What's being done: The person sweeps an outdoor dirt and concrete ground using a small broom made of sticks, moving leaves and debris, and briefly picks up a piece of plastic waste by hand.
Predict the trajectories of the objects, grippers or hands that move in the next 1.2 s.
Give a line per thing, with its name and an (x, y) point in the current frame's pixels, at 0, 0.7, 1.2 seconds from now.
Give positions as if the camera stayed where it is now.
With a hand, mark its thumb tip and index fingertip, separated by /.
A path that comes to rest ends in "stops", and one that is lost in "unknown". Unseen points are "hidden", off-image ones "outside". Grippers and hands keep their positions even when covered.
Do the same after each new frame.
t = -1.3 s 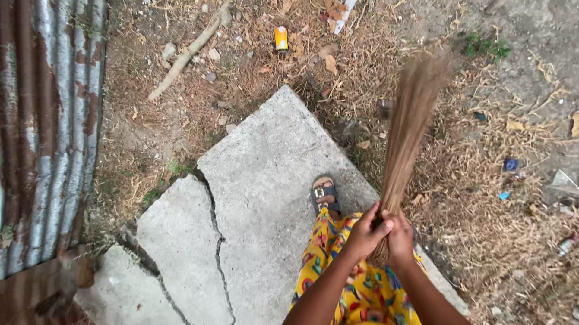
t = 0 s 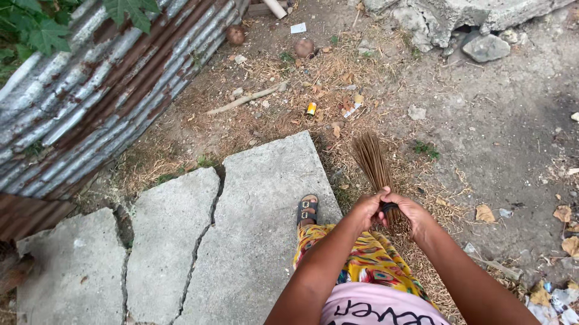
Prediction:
brown stick broom: (378, 179) (356, 162) (340, 137)
left hand: (387, 187)/(387, 202) (364, 166)/(363, 179) (344, 150)/(342, 161)
right hand: (384, 197)/(381, 202) (360, 178)/(359, 183) (339, 162)/(337, 165)

